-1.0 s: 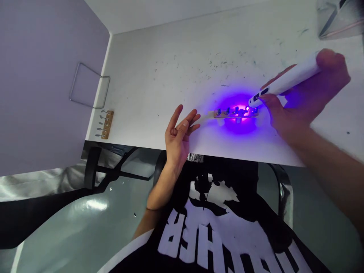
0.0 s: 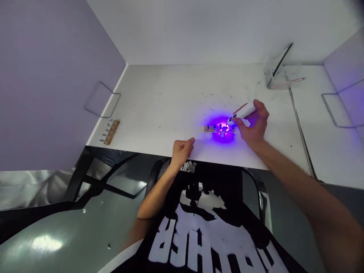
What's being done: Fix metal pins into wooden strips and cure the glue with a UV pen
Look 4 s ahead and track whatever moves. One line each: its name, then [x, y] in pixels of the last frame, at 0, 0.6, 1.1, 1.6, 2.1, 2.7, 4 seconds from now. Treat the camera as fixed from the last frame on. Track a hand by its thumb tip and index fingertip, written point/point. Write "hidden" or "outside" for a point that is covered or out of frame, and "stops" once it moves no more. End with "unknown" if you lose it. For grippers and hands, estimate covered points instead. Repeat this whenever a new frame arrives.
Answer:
left hand: [195, 136]/[185, 156] [204, 138]/[205, 123] [204, 135]/[201, 129] [206, 132]/[206, 129] stops
right hand: [230, 123]/[255, 103] [233, 122]/[238, 110] [235, 121]/[237, 110] [239, 126]/[241, 113] [234, 128]/[257, 110] [236, 124]/[260, 104] [236, 125]/[258, 104]

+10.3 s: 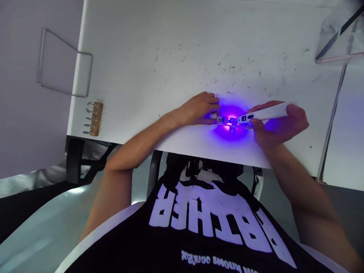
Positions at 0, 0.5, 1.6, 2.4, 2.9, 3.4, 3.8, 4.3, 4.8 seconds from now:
white UV pen: [266, 113] [267, 112] [264, 110] [265, 111] [266, 112] [274, 116] [277, 117] [295, 137] [337, 185]
wooden strip with green-topped pins: [235, 122] [235, 122] [235, 122] [235, 122] [235, 122] [236, 122] [247, 118] [254, 145] [337, 239]
left hand: [217, 123]/[216, 117] [218, 123]/[216, 116] [217, 125]/[214, 121] [217, 94]/[206, 105] [222, 111]/[219, 107] [219, 127]/[218, 116] [222, 116]/[222, 105] [234, 155]/[235, 150] [279, 204]/[291, 200]
right hand: [240, 131]/[288, 110] [240, 128]/[281, 104] [240, 126]/[289, 111] [237, 127]/[286, 114] [242, 126]/[295, 109] unknown

